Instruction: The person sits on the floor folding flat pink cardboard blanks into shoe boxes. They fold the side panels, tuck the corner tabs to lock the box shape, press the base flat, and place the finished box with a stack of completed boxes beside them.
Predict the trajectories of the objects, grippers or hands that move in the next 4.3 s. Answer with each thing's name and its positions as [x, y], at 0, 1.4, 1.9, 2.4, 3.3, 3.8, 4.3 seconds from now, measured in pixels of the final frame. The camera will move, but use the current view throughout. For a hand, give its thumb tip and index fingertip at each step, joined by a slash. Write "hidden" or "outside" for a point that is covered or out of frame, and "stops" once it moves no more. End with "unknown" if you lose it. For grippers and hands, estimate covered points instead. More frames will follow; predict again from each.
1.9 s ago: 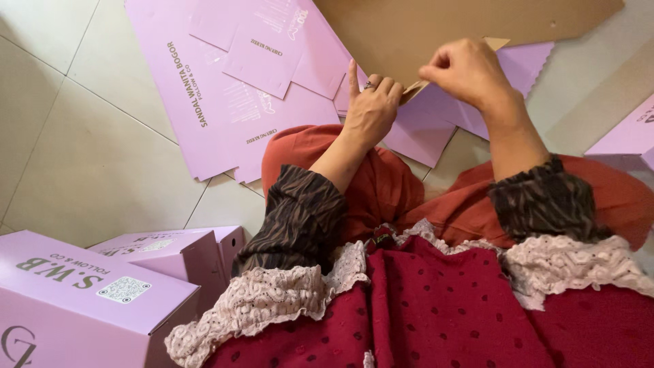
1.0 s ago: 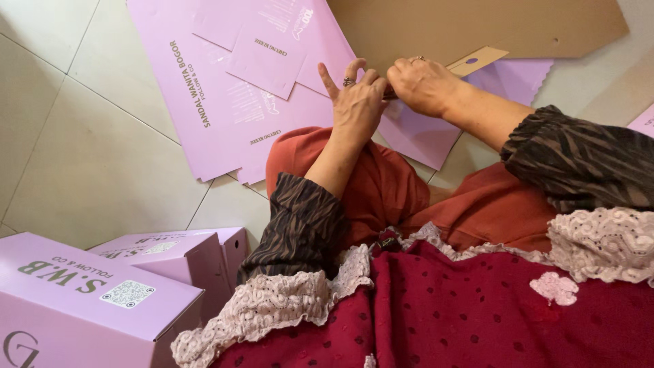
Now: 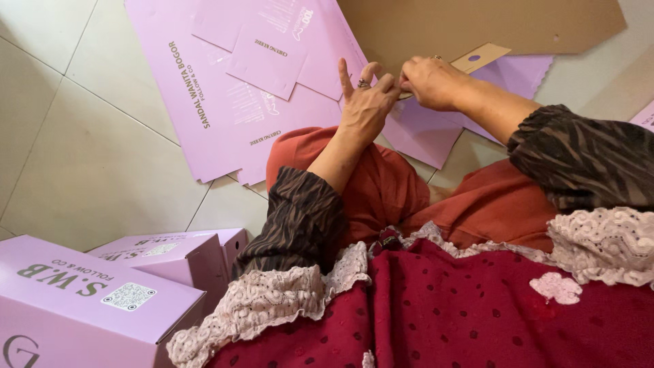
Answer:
pink cardboard shoe box blank: [437, 31] [438, 31] [442, 33] [441, 30] [430, 32] [408, 29] [397, 26]
left hand: [385, 95]/[395, 90] [389, 93]/[389, 88] [396, 97]/[398, 90] [389, 96]/[391, 91] [387, 101]/[405, 91] [395, 110]/[414, 94] [402, 100]/[412, 85]
right hand: [404, 87]/[407, 81] [409, 89]/[411, 80] [410, 92]/[408, 89] [405, 91]/[405, 83] [479, 54]/[472, 58] [467, 45]/[503, 20] [456, 61]/[434, 46]

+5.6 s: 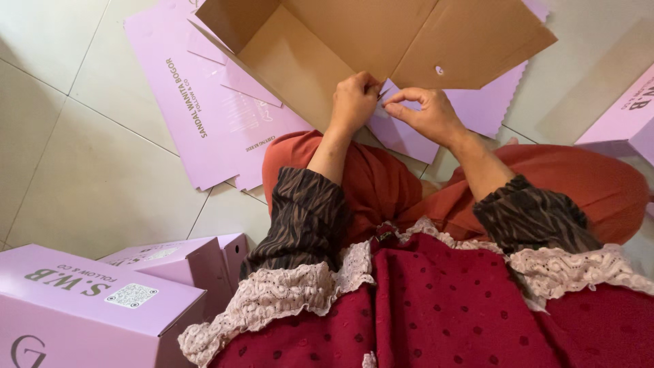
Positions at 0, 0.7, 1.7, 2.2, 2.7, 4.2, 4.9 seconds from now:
pink cardboard shoe box blank: [347, 43] [342, 48] [341, 52] [341, 52] [340, 54] [344, 54] [347, 54]
left hand: [375, 84]/[376, 82] [377, 88]/[369, 94] [374, 89]/[373, 93] [375, 88]/[375, 92] [376, 92]/[376, 96] [378, 92]/[379, 94] [375, 93]/[383, 92]

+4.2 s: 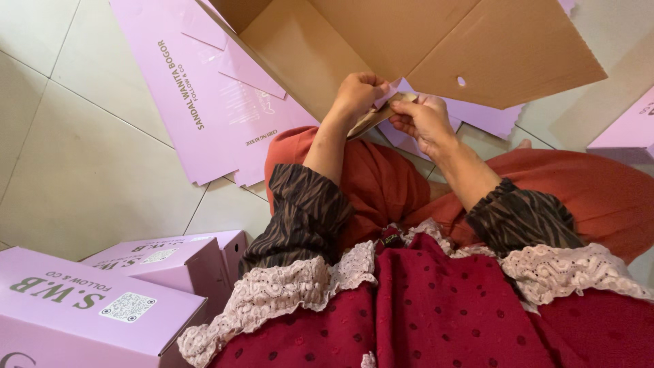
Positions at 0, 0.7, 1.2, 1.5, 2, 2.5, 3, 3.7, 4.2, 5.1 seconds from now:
pink cardboard shoe box blank: [353, 43] [357, 43] [372, 43] [371, 44] [374, 42] [373, 41] [378, 40] [387, 38] [404, 33] [456, 40]
left hand: [387, 85]/[387, 87] [384, 86]/[392, 86] [391, 93]/[391, 90] [392, 90]/[394, 88] [399, 106]/[398, 100] [387, 108]/[392, 103] [390, 103]/[394, 97] [345, 50]/[302, 25] [300, 65]/[270, 41] [361, 80]/[360, 35]
right hand: [396, 103]/[395, 103] [393, 97]/[394, 97] [404, 87]/[396, 104] [405, 87]/[400, 102] [407, 90]/[402, 100] [406, 90]/[402, 103] [406, 86]/[398, 92] [453, 54]/[492, 27] [464, 57]/[456, 58] [410, 118]/[418, 49]

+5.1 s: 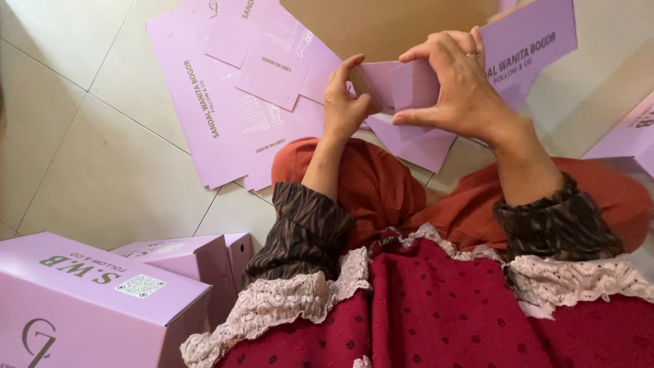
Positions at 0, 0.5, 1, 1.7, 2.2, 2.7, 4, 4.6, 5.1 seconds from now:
pink cardboard shoe box blank: [445, 56] [466, 96] [441, 116] [425, 127] [425, 136] [418, 139] [396, 153] [413, 144] [424, 147]
left hand: [363, 94]/[361, 54] [391, 133]/[405, 84] [415, 138]/[419, 77] [451, 142]/[441, 117] [443, 179]/[434, 166] [449, 205]/[441, 197] [438, 189]/[421, 154] [452, 195]/[458, 142] [419, 206]/[411, 198]
right hand: [404, 122]/[409, 62] [609, 66]/[554, 58] [530, 81]/[525, 77] [533, 114]/[513, 105] [544, 80]/[535, 96] [528, 72]/[533, 89] [511, 150]/[461, 119] [479, 162]/[469, 139] [510, 156]/[504, 144]

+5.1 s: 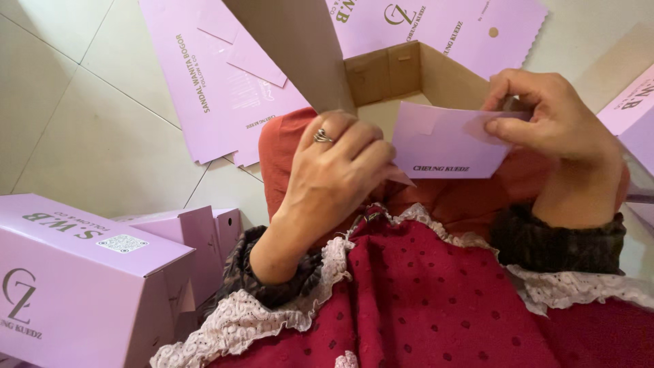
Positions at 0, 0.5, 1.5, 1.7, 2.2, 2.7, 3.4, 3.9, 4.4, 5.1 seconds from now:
pink cardboard shoe box blank: [404, 110] [398, 115] [398, 112] [408, 110] [432, 38] [416, 40] [450, 56] [457, 59] [459, 63] [464, 64]
left hand: [394, 163]/[384, 154] [372, 127]/[357, 121] [378, 138]/[319, 81] [399, 146]/[356, 84] [391, 70]/[380, 13] [372, 74]/[360, 58] [376, 75]/[369, 65] [370, 72]/[370, 68] [368, 64]/[368, 73] [380, 70]/[380, 66]
right hand: [490, 125]/[485, 113] [488, 148]/[460, 124] [453, 139]/[431, 115] [446, 130]/[428, 105] [430, 73]/[426, 60] [395, 100]/[387, 81] [376, 64]/[379, 68] [381, 67]/[378, 71] [384, 70]/[382, 74] [389, 69]/[384, 69]

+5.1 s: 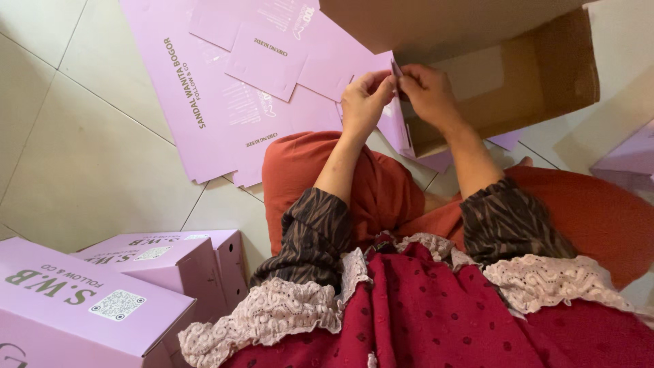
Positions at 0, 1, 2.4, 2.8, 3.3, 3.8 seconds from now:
pink cardboard shoe box blank: [488, 74] [485, 69] [449, 69] [374, 98] [375, 97] [370, 106]
left hand: [392, 80]/[391, 75] [378, 76]/[384, 52] [353, 92]/[272, 68] [447, 126]/[460, 93] [455, 130]/[440, 136] [448, 128]/[449, 122]
right hand: [402, 78]/[395, 77] [389, 91]/[385, 84] [461, 131]/[462, 112] [455, 128]/[462, 109] [435, 140]/[456, 136] [436, 137]/[449, 142]

